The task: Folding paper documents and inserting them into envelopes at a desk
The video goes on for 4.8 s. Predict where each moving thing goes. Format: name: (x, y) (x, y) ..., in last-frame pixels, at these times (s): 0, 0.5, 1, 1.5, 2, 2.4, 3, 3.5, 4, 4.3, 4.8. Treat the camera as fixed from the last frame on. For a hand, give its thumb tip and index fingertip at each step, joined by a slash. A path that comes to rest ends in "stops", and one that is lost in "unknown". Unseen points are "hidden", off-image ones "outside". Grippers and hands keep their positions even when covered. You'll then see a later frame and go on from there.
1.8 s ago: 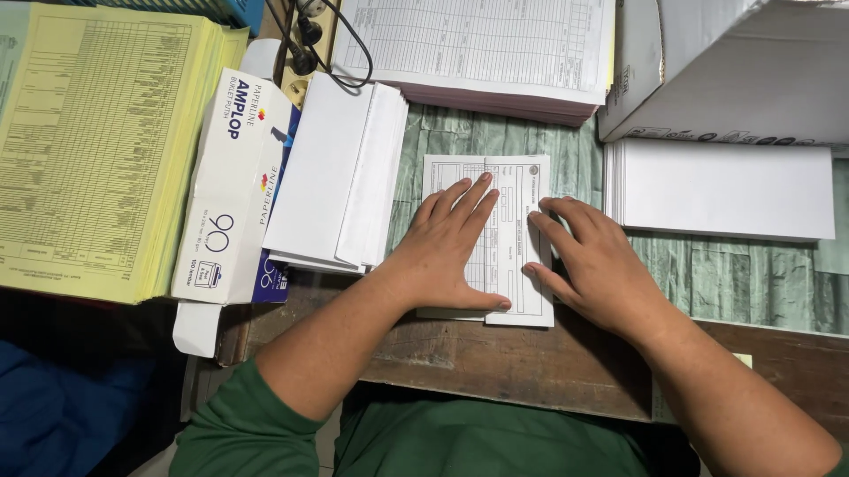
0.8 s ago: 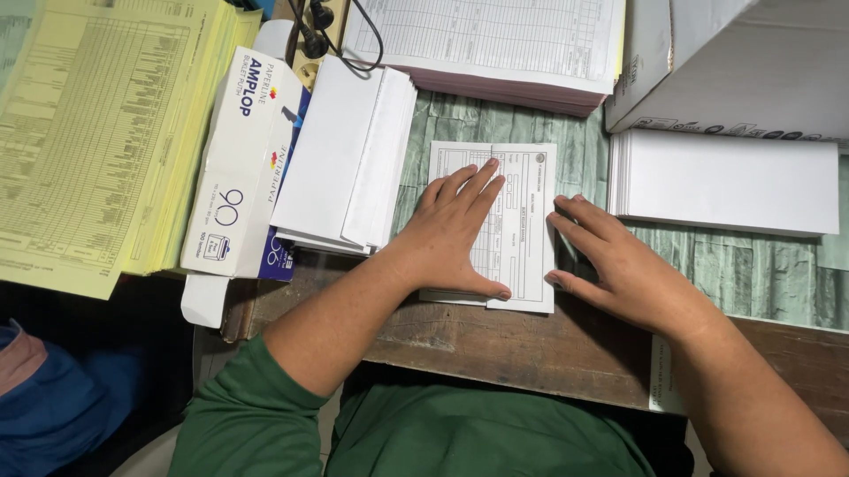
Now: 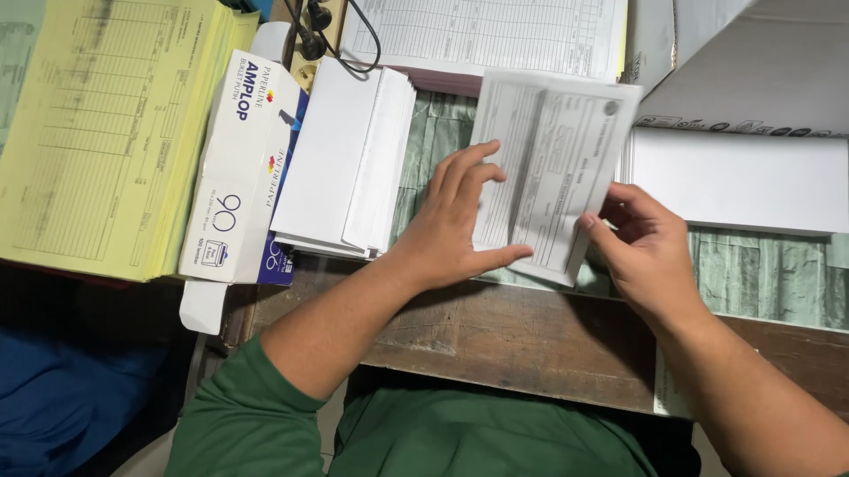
folded white printed form: (547, 179) (511, 237) (501, 222) (529, 223) (526, 241) (529, 243) (540, 225) (542, 218) (518, 239) stops
white envelope with patterned flap: (739, 179) (739, 179) (739, 179) (739, 179) (739, 179) (739, 179) (741, 176) (756, 134) (605, 174) (599, 201) (551, 176)
left hand: (528, 254)/(505, 179) (460, 166)/(436, 155) (473, 200)/(449, 154) (509, 241)/(519, 230) (513, 271)/(522, 208) (510, 323)/(519, 199) (519, 306)/(549, 225) (532, 254)/(542, 210) (529, 280)/(523, 181) (527, 257)/(528, 189) (510, 225)/(520, 219)
right hand: (584, 216)/(585, 187) (578, 231)/(564, 231) (550, 259)/(549, 227) (555, 258)/(554, 230) (549, 248)/(540, 203) (542, 261)/(533, 217) (724, 241)/(710, 197) (810, 172)/(838, 136) (630, 232)/(633, 169) (624, 271)/(606, 203) (613, 301)/(607, 189)

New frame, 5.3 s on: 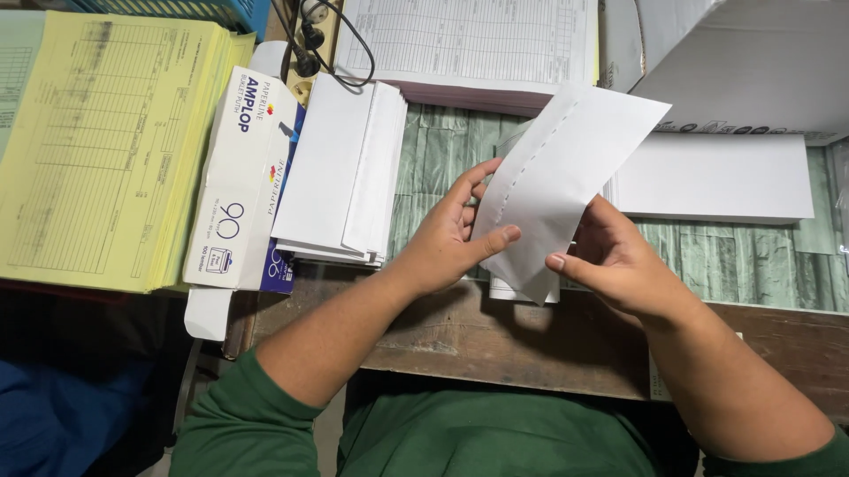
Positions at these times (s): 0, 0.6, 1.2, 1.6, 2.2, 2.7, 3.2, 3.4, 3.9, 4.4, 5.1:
folded white printed form: (511, 289) (511, 289) (511, 289) (511, 289) (511, 289) (511, 289) (511, 289) (535, 230) (522, 226) (532, 221) (521, 317)
white envelope with patterned flap: (561, 186) (566, 199) (565, 192) (556, 279) (528, 135) (524, 195) (667, 146) (685, 142) (688, 150) (690, 161) (520, 221)
left hand: (516, 236)/(499, 164) (514, 240)/(508, 171) (479, 205)/(500, 204) (493, 267)/(513, 228) (428, 197)/(473, 165) (464, 216)/(477, 175) (480, 195)/(448, 148) (503, 249)/(449, 172) (473, 227)/(480, 180) (519, 253)/(526, 215) (473, 199)/(448, 147)
right hand: (546, 258)/(545, 200) (560, 230)/(561, 200) (573, 230)/(573, 189) (637, 202)/(607, 164) (613, 200)/(627, 159) (597, 224)/(605, 193) (704, 167)/(722, 146) (711, 166)/(725, 140) (719, 165)/(736, 146) (716, 164)/(726, 131) (549, 209)/(561, 191)

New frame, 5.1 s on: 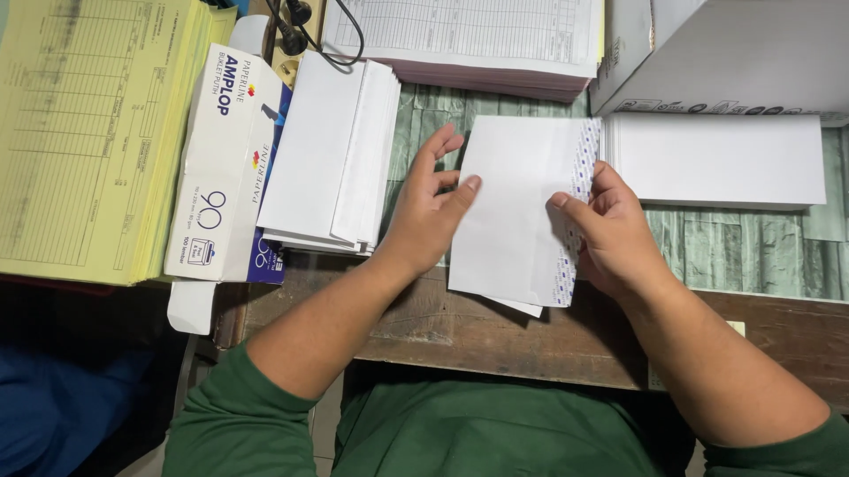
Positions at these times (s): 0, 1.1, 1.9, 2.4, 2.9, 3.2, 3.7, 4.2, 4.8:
folded white printed form: (520, 307) (520, 307) (539, 266) (587, 267) (582, 243) (579, 248) (591, 248) (600, 248) (607, 253)
white envelope with patterned flap: (520, 209) (492, 183) (476, 177) (460, 163) (462, 162) (479, 169) stops
left hand: (471, 185)/(445, 131) (481, 217)/(424, 105) (480, 194)/(413, 110) (459, 178)/(391, 103) (466, 181)/(391, 101) (480, 190)/(403, 104) stops
right hand: (551, 195)/(564, 176) (539, 206)/(558, 161) (570, 275)/(525, 225) (644, 288)/(639, 266) (576, 257)/(591, 223) (569, 280)/(577, 194) (569, 291)/(599, 182) (588, 289)/(619, 199) (610, 261)/(608, 228)

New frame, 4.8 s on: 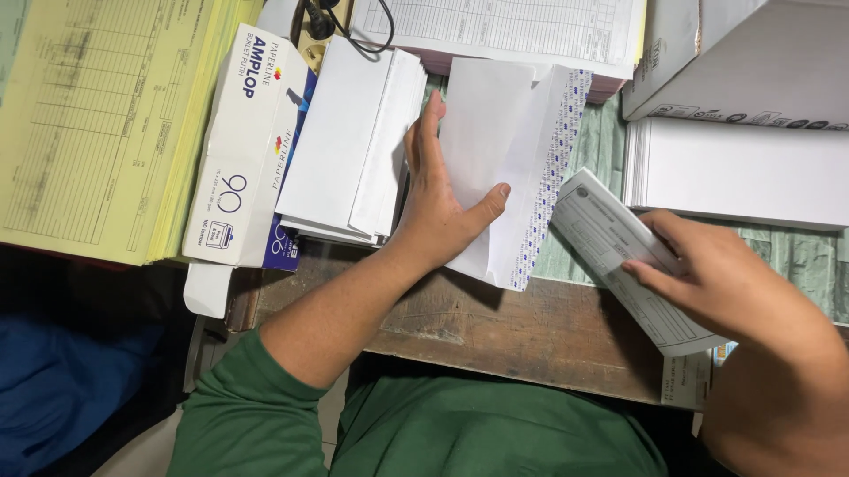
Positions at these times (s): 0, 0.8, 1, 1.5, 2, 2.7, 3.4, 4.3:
folded white printed form: (630, 262) (619, 192) (622, 189) (617, 200) (616, 189) (597, 198) (608, 201) (613, 202)
white envelope with patterned flap: (507, 170) (512, 164) (510, 164) (509, 168) (514, 164) (517, 160) (529, 158) (535, 159)
left hand: (505, 190)/(433, 98) (516, 199)/(445, 101) (514, 196)/(442, 99) (514, 196)/(443, 100) (520, 203)/(448, 104) (529, 211)/(455, 105) (541, 223)/(468, 116) (546, 228)/(472, 125)
right hand: (631, 270)/(631, 235) (607, 211)/(609, 173) (614, 206)/(628, 166) (622, 198)/(629, 154) (606, 205)/(649, 150) (578, 219)/(618, 161) (586, 215)/(614, 173) (597, 202)/(606, 198)

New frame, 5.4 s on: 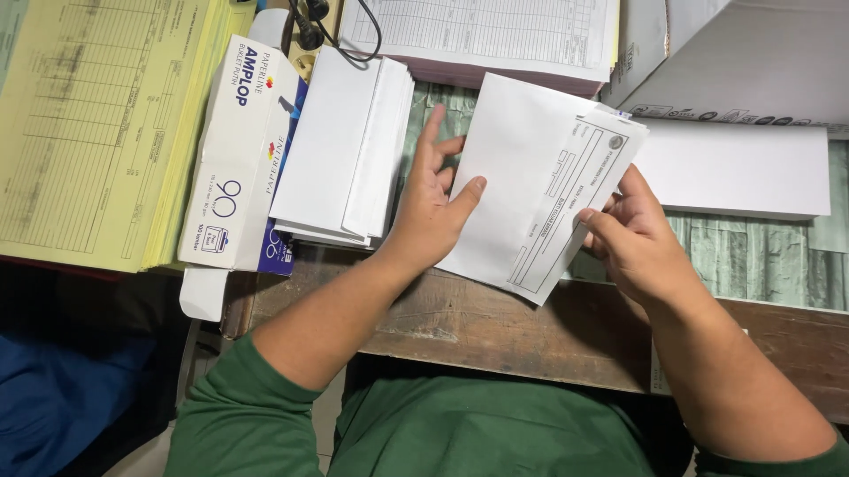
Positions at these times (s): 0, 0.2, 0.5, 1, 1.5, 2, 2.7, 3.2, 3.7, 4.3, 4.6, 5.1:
white envelope with patterned flap: (520, 183) (513, 195) (517, 195) (517, 193) (517, 202) (519, 201) (496, 204) (537, 203) (330, 156) (335, 149) stops
left hand: (481, 179)/(440, 108) (481, 191)/(468, 129) (491, 201)/(477, 126) (492, 199)/(469, 124) (504, 211)/(481, 135) (515, 221)/(487, 142) (492, 192)/(486, 159) (445, 151)/(505, 164) (513, 298)/(483, 295) (506, 294)/(462, 287) (488, 238)/(446, 254) (500, 242)/(463, 257)
right hand: (582, 214)/(581, 161) (571, 218)/(566, 180) (560, 216)/(570, 161) (570, 221)/(580, 175) (550, 226)/(556, 179) (556, 232)/(555, 180) (566, 219)/(540, 204) (543, 237)/(552, 186) (368, 159)/(346, 153) (385, 174)/(342, 149) (381, 187)/(339, 150) (382, 188)/(343, 155)

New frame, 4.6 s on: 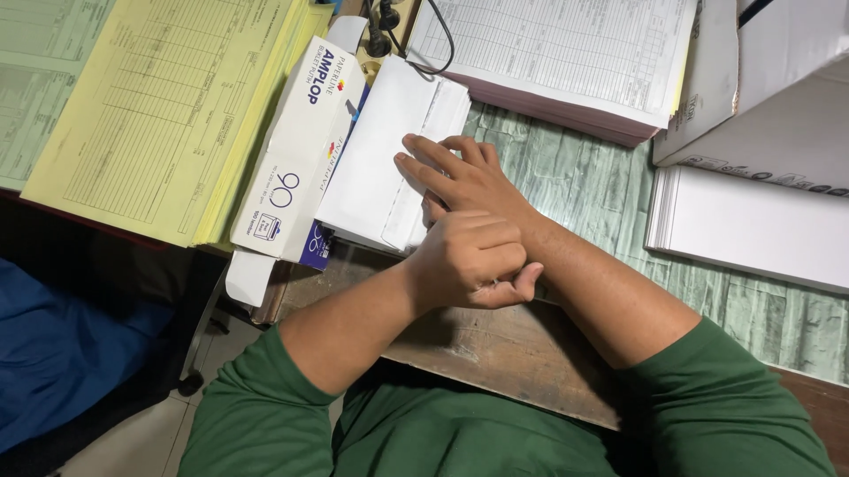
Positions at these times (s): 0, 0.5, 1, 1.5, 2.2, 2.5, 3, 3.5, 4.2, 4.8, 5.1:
flat white printed form sheet: (550, 48) (550, 48) (550, 48) (550, 48) (550, 48) (550, 48) (550, 48) (550, 48) (548, 34) (587, 75) (620, 161)
left hand: (540, 265)/(493, 273) (549, 270)/(508, 279) (550, 272)/(510, 281) (550, 276)/(509, 285) (552, 278)/(511, 285) (549, 275)/(509, 283) (548, 270)/(515, 276) (556, 278)/(520, 277) (545, 270)/(507, 268) (549, 261)/(524, 258) (544, 249)/(546, 229)
right hand: (428, 196)/(396, 155) (429, 198)/(397, 160) (428, 201)/(399, 158) (427, 188)/(400, 151) (426, 192)/(404, 156) (441, 189)/(406, 151) (567, 196)/(544, 166) (706, 246)/(704, 221) (636, 121)/(624, 105) (656, 150)/(694, 136) outside/(845, 168)

